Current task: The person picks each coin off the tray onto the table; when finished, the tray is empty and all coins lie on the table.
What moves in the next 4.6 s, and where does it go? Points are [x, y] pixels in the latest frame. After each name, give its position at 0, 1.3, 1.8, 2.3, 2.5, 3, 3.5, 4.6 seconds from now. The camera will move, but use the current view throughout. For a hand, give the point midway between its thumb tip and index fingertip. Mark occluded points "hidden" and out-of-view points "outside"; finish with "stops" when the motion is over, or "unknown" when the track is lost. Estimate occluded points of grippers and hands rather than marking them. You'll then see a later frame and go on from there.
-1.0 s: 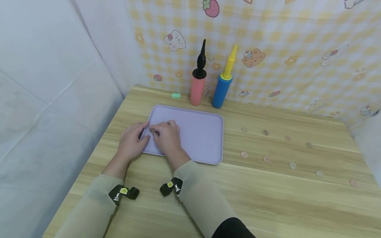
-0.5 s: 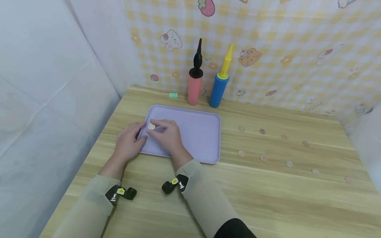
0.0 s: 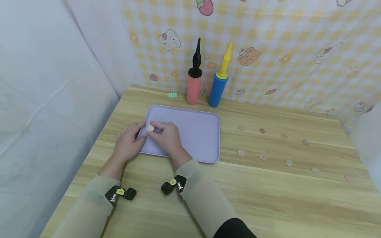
small silver coin: [151, 128] [172, 140] [202, 137] [247, 133] [273, 130] [329, 138] hidden hidden
right hand: [145, 127] [166, 142] [197, 138] [244, 133] [270, 130] [327, 135] [331, 141] [330, 141]

